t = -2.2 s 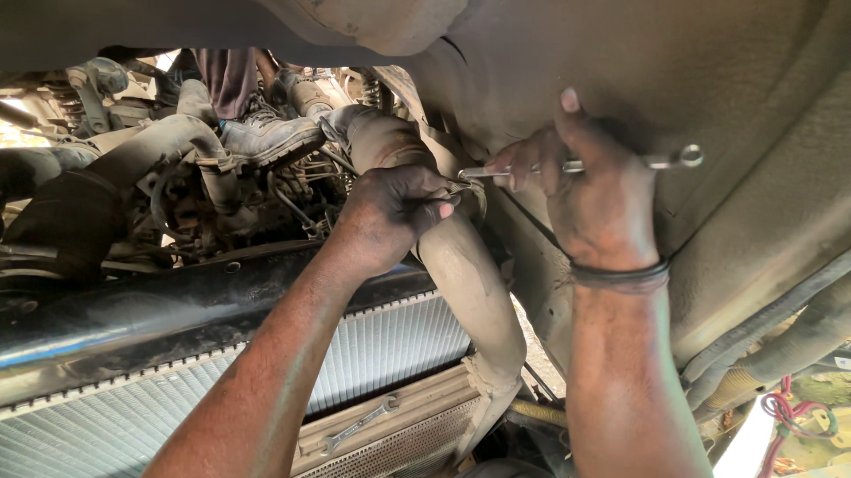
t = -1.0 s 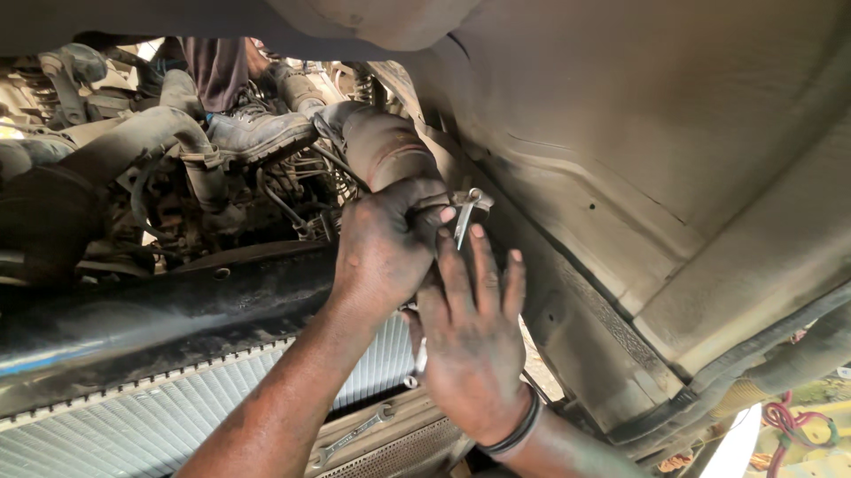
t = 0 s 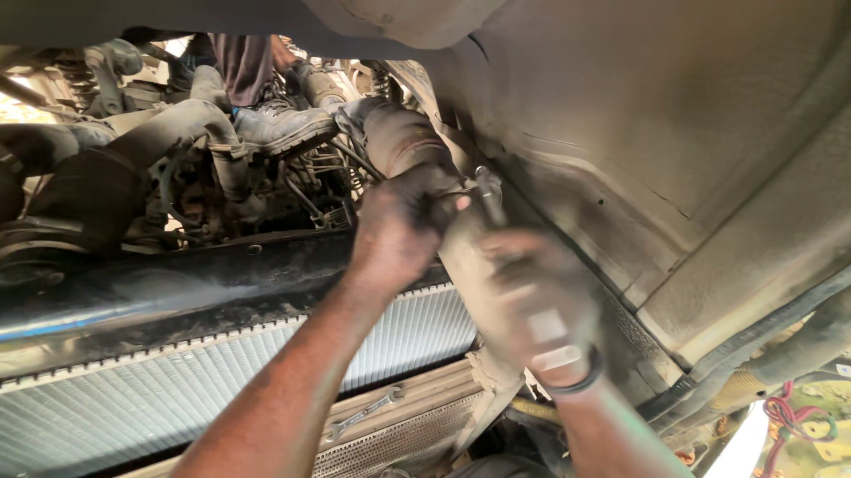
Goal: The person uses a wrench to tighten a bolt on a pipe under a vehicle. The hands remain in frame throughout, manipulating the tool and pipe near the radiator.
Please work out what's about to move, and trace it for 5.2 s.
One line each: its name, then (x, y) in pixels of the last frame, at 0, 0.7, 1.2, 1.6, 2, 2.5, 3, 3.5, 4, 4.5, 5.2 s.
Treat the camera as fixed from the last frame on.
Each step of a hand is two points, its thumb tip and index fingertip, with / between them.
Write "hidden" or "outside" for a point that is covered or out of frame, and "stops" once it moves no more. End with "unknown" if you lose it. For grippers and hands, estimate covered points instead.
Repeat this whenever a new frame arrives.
long silver ring wrench: (527, 272) (527, 305) (538, 303) (519, 322) (538, 316) (495, 300) (481, 297) (473, 287) (483, 267) (490, 297) (488, 295)
metal hose clamp with bolt: (459, 187) (481, 207) (504, 225) (498, 235) (498, 238) (488, 229) (490, 230) (491, 236) (493, 242) (495, 223) (524, 218)
left hand: (457, 197)/(457, 186) (488, 222)/(474, 205) (506, 245)/(489, 229) (501, 247)/(490, 228) (499, 247)/(477, 231) (484, 238)/(472, 240) (479, 217)/(474, 232) (480, 222)/(471, 249) (478, 228)/(468, 243) (487, 217)/(487, 221) (519, 236)/(519, 231)
right hand: (514, 258)/(494, 251) (501, 372)/(496, 330) (517, 266)/(524, 255) (513, 267)/(524, 259) (520, 279)/(525, 273) (501, 259)/(496, 264) (481, 308)/(434, 320) (417, 310)/(428, 303) (390, 300)/(377, 305) (479, 303)/(455, 316) (491, 304)/(445, 327)

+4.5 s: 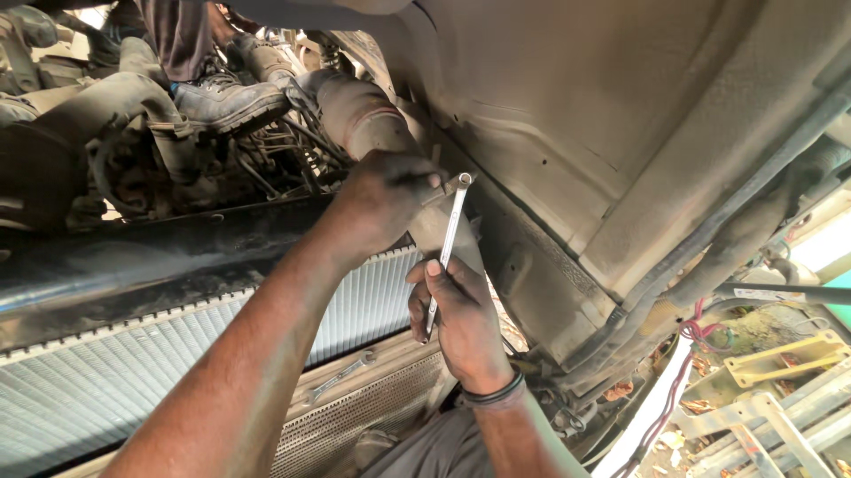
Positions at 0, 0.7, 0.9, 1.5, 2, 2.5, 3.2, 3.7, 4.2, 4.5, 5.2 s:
long silver ring wrench: (445, 258) (445, 258) (442, 256) (430, 255) (424, 245) (482, 239) (562, 213) (582, 172) (578, 136) (579, 131) (553, 221)
metal hose clamp with bolt: (445, 187) (473, 185) hidden hidden hidden (459, 162) hidden hidden hidden hidden (442, 170)
left hand: (438, 182)/(439, 187) (470, 201)/(470, 197) (483, 189)/(456, 205) (480, 174)/(440, 192) (483, 173)/(441, 178) (446, 159)/(442, 163) (461, 161)/(448, 174) (461, 164)/(450, 174) (463, 163)/(450, 180) (461, 164)/(447, 178) (447, 177)/(441, 159)
right hand: (436, 264)/(415, 279) (448, 266)/(406, 291) (447, 264)/(405, 292) (433, 273)/(384, 303) (427, 258)/(369, 292) (488, 256)/(463, 243) (601, 203)/(544, 208) (609, 113)/(570, 162) (584, 76)/(573, 116) (585, 71)/(578, 115) (601, 212)/(537, 203)

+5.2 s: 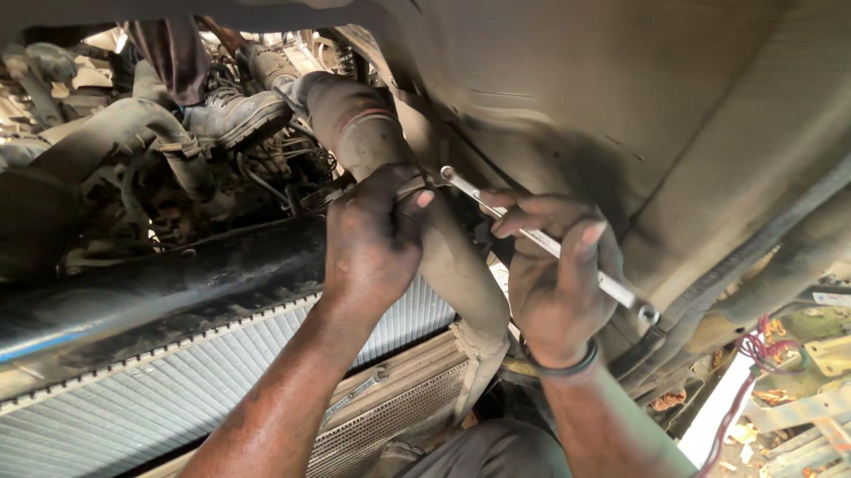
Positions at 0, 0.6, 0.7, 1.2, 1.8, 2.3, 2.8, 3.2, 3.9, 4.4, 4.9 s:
long silver ring wrench: (545, 242) (429, 279) (428, 278) (489, 297) (554, 266) (560, 258) (527, 286) (563, 248) (561, 286) (609, 123) (575, 98)
metal hose clamp with bolt: (419, 183) (413, 187) (415, 182) (436, 195) (441, 195) (441, 195) (435, 194) (439, 195) stops
left hand: (425, 191)/(416, 171) (416, 192)/(412, 180) (413, 192)/(409, 180) (441, 204)/(442, 189) (443, 209)/(443, 187) (447, 211)/(443, 189) stops
right hand: (602, 230)/(527, 218) (402, 303)/(414, 248) (401, 301)/(415, 243) (455, 298)/(459, 281) (571, 259)/(545, 242) (601, 233)/(521, 239) (534, 265)/(499, 259) (594, 240)/(547, 248) (539, 280)/(570, 241) (624, 83)/(596, 127) (568, 75)/(557, 109)

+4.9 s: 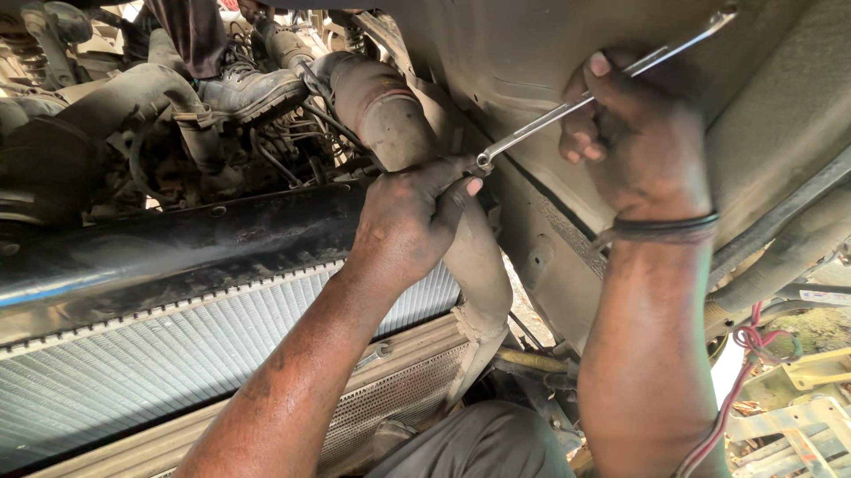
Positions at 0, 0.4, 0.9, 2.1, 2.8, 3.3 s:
long silver ring wrench: (605, 86) (555, 65) (519, 56) (554, 212) (505, 267) (636, 205)
metal hose clamp with bolt: (472, 169) (468, 170) (465, 168) (452, 159) (468, 167) (482, 171)
left hand: (477, 184)/(472, 166) (473, 183)/(471, 166) (470, 182)/(468, 164) (458, 165)/(452, 158) (474, 176)/(472, 167) (484, 180)/(479, 170)
right hand: (601, 65)/(587, 95) (547, 44)/(540, 46) (518, 31)/(521, 22) (545, 199)/(519, 203) (500, 287)/(488, 240) (695, 182)/(619, 206)

